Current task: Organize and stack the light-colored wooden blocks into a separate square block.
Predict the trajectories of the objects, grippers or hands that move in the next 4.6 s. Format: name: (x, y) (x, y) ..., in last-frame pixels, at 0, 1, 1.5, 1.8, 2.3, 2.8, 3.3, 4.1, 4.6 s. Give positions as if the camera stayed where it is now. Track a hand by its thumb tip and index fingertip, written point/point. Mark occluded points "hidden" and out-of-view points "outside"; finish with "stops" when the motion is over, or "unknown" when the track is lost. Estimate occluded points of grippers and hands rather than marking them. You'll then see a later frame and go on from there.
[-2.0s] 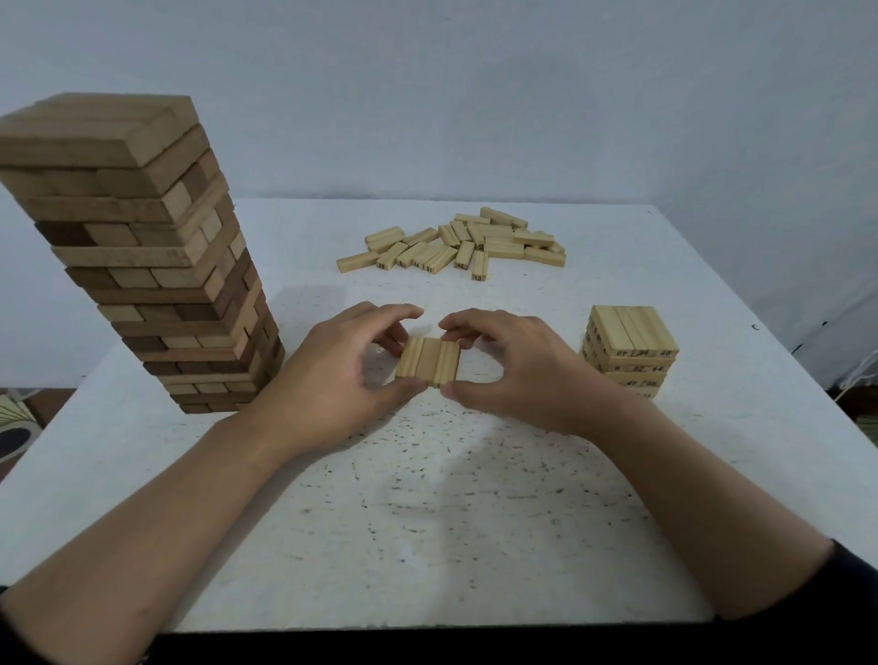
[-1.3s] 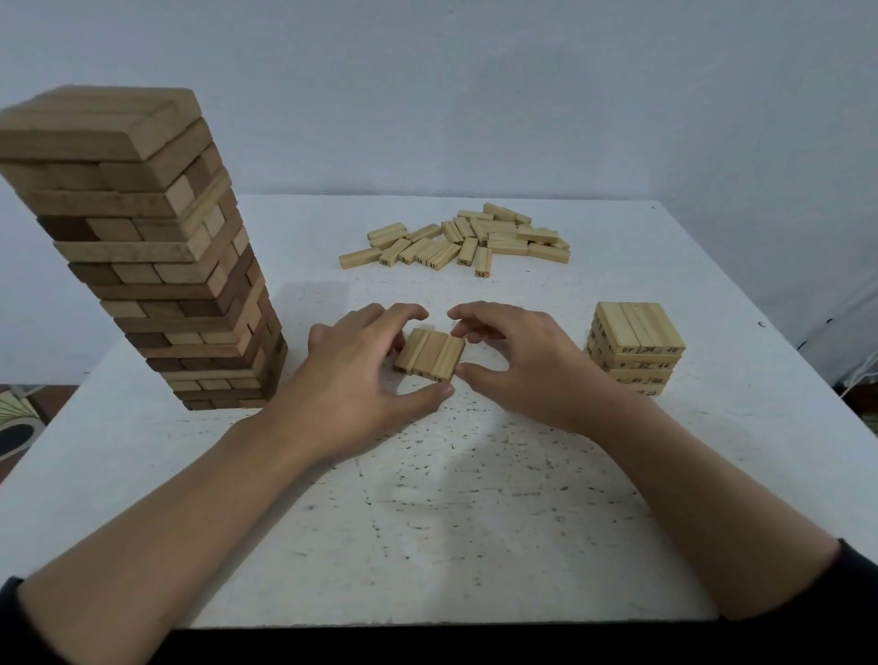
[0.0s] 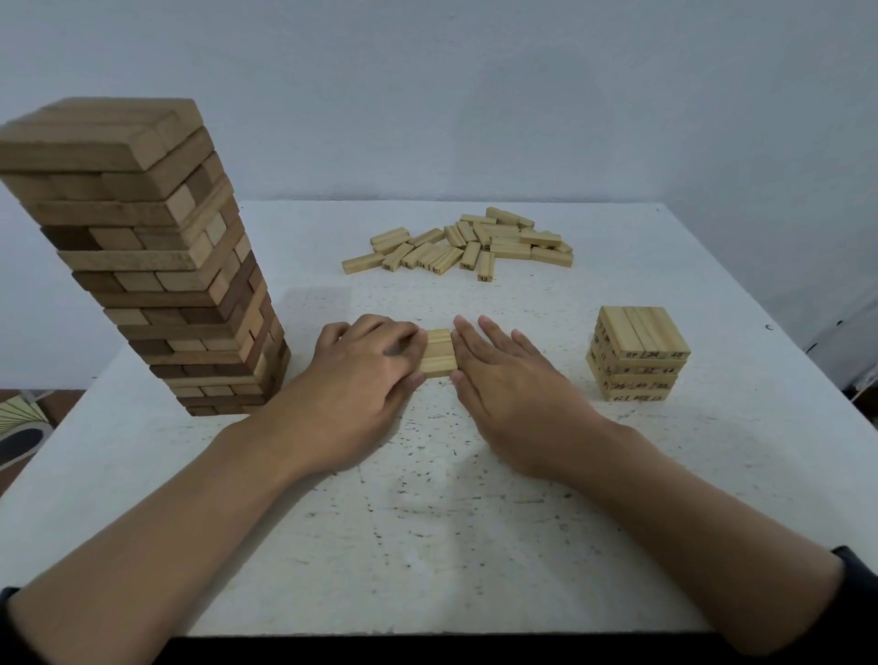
row of three light wooden blocks: (438, 352) (431, 364) (434, 365) (438, 344) (488, 267) (647, 293) (661, 313) (658, 321) (659, 321)
left hand: (425, 369)/(427, 341) (428, 383)/(428, 333) (430, 385)/(426, 354) (431, 359)/(431, 336) (473, 292)/(472, 241) (645, 318)/(618, 276) (673, 340)/(636, 289) (665, 351)/(634, 300) (675, 352)/(628, 296)
right hand: (457, 370)/(451, 325) (447, 380)/(445, 338) (448, 382)/(446, 333) (450, 363)/(454, 344) (508, 291)/(499, 246) (664, 317)/(635, 279) (677, 339)/(644, 300) (679, 346)/(645, 306) (668, 353)/(647, 299)

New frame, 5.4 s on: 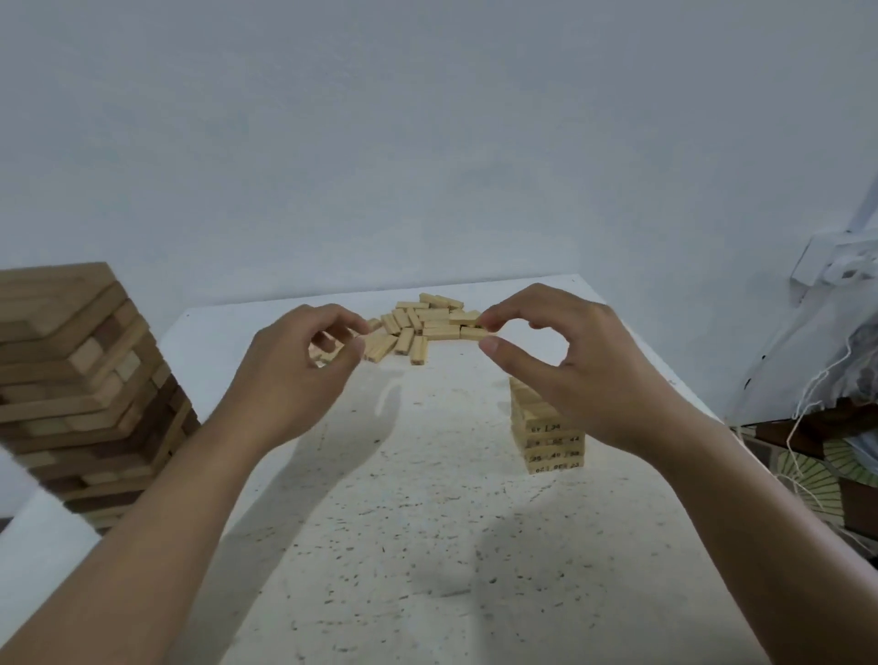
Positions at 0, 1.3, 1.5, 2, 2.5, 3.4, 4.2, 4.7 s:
row of three light wooden blocks: (376, 344) (361, 364) (359, 400) (357, 476) (357, 485) (358, 493) (359, 498) (378, 436)
left hand: (361, 337)/(374, 334) (366, 398)/(366, 401) (355, 424)/(363, 425) (339, 518)/(357, 494) (349, 519)/(351, 483) (350, 525)/(357, 463) (357, 541)/(355, 471) (372, 478)/(375, 406)
right hand: (486, 336)/(479, 329) (397, 396)/(373, 384) (396, 430)/(365, 420) (400, 468)/(375, 490) (365, 502)/(363, 443) (361, 523)/(357, 457) (362, 532)/(357, 469) (383, 476)/(379, 402)

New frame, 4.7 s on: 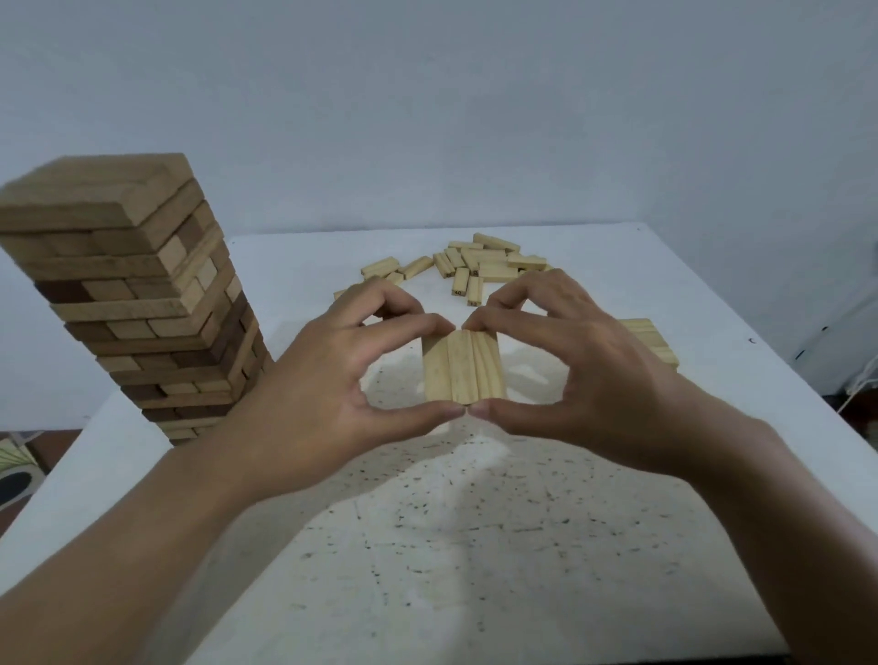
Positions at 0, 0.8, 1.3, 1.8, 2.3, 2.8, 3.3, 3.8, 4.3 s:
row of three light wooden blocks: (464, 367) (635, 315) (634, 333) stops
left hand: (466, 407)/(461, 336) (669, 338)/(632, 289) (676, 360)/(635, 307) (678, 365)/(636, 312) (675, 365)/(630, 306) (619, 294)/(609, 292) (465, 315)/(471, 317) (397, 303)/(396, 277) (393, 313)/(399, 305)
right hand: (474, 407)/(463, 332) (667, 334)/(636, 296) (662, 355)/(631, 313) (654, 360)/(630, 317) (657, 358)/(628, 311) (669, 304)/(642, 293) (596, 272)/(591, 276) (455, 297)/(450, 279) (460, 300)/(456, 294)

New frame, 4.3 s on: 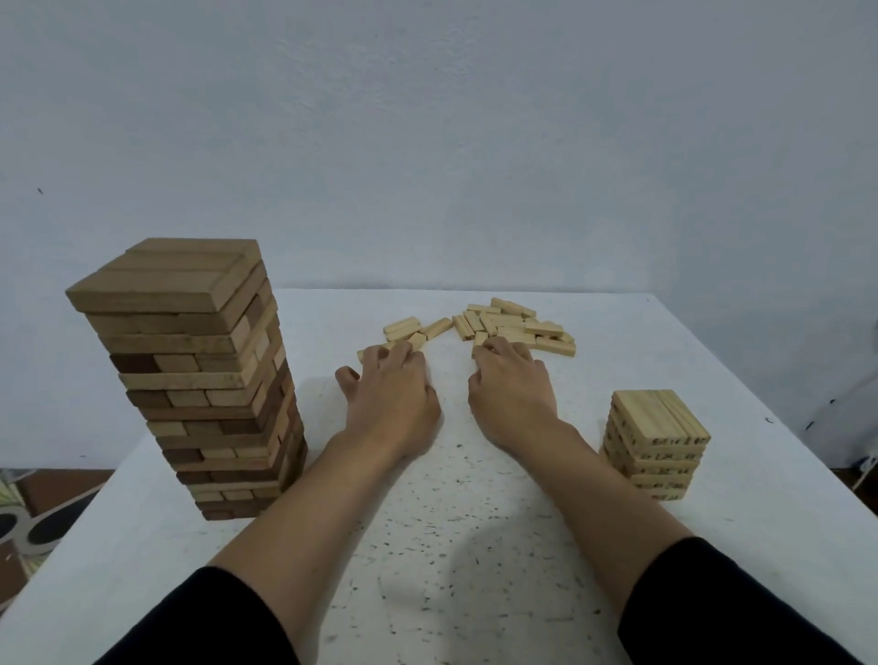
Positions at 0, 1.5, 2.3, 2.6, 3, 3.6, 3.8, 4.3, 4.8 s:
row of three light wooden blocks: hidden (452, 464) (450, 481) (451, 483) (451, 483) (449, 477) (446, 478) (456, 474) (460, 474)
left hand: (416, 377)/(421, 368) (451, 487)/(438, 405) (450, 508)/(447, 423) (451, 511)/(451, 424) (452, 512)/(441, 429) (453, 507)/(453, 430) (440, 501)/(451, 437) (446, 493)/(447, 436) (450, 495)/(451, 439)
right hand: (481, 368)/(476, 360) (473, 486)/(450, 429) (465, 503)/(453, 446) (463, 505)/(451, 447) (482, 478)/(462, 434) (456, 501)/(459, 428) (462, 504)/(470, 421) (482, 499)/(467, 431) (478, 500)/(465, 430)

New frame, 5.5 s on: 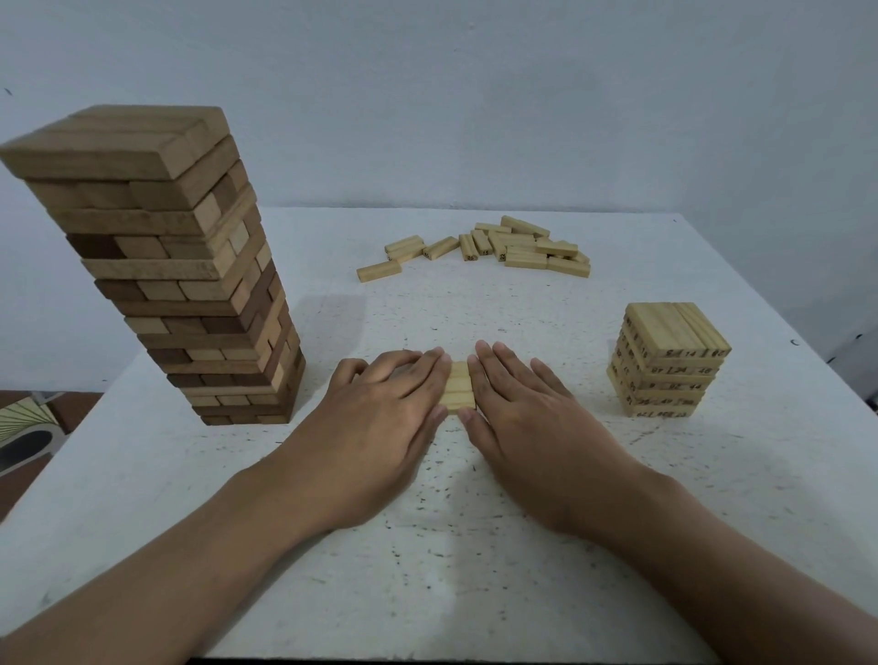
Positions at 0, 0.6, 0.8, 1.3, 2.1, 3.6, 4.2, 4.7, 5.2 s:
row of three light wooden blocks: (458, 387) (458, 385) (459, 385) (457, 388) (447, 390) (499, 307) (685, 296) (690, 313) (689, 316)
left hand: (444, 403)/(449, 356) (442, 405)/(440, 362) (442, 403)/(442, 363) (437, 406)/(439, 363) (443, 408)/(445, 362) (485, 326)/(494, 296) (707, 326)/(663, 277) (700, 336)/(674, 288) (716, 344)/(672, 294)
right hand: (474, 408)/(465, 345) (472, 406)/(465, 349) (468, 404)/(466, 351) (460, 404)/(458, 346) (460, 410)/(452, 358) (525, 332)/(505, 293) (720, 325)/(676, 282) (721, 338)/(687, 299) (711, 343)/(682, 303)

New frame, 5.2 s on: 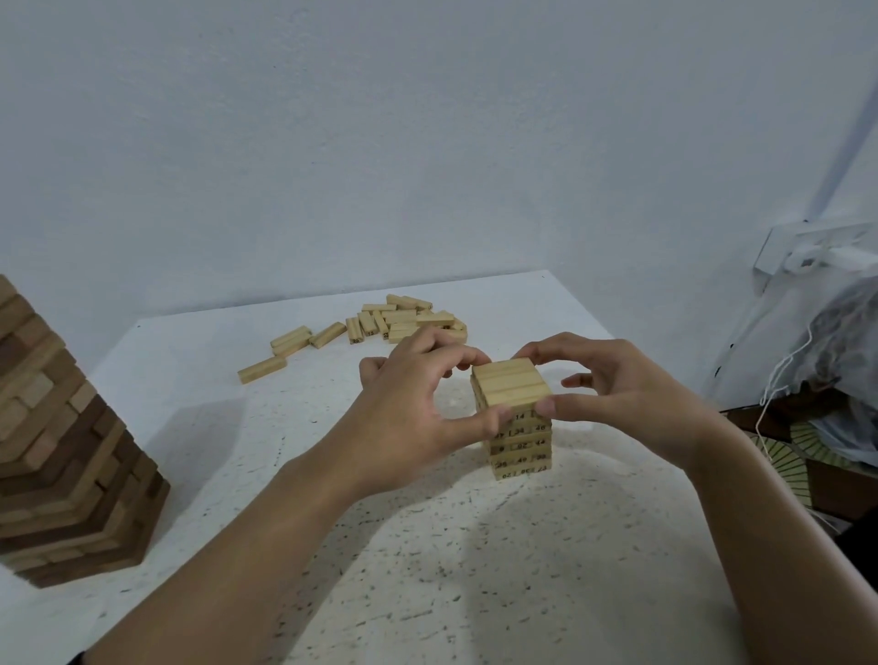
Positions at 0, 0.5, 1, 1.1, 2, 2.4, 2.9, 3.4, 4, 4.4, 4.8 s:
light wooden block: (262, 369) (262, 369) (262, 369) (262, 369) (262, 369) (262, 369) (259, 368) (256, 368) (265, 410) (273, 447) (283, 495)
light wooden block: (289, 339) (289, 339) (289, 339) (289, 339) (289, 339) (289, 339) (289, 339) (289, 336) (304, 391) (315, 471) (310, 486)
light wooden block: (327, 335) (327, 335) (327, 335) (327, 335) (327, 335) (327, 335) (327, 335) (320, 338) (328, 392) (336, 441) (326, 467)
left hand: (521, 411)/(501, 363) (469, 369)/(464, 340) (494, 410)/(469, 353) (496, 409)/(473, 352) (462, 388)/(449, 330) (338, 360)/(359, 357) (280, 375)/(268, 332) (295, 385)/(286, 339) (295, 419)/(305, 414) (291, 491)/(296, 488) (314, 509)/(311, 482)
right hand: (535, 404)/(512, 369) (549, 345)/(520, 334) (569, 373)/(516, 345) (567, 377)/(515, 345) (569, 348)/(534, 328) (486, 327)/(466, 328) (332, 346)/(324, 334) (335, 348)/(318, 329) (353, 388)/(333, 396) (369, 452)/(325, 456) (329, 485)/(313, 488)

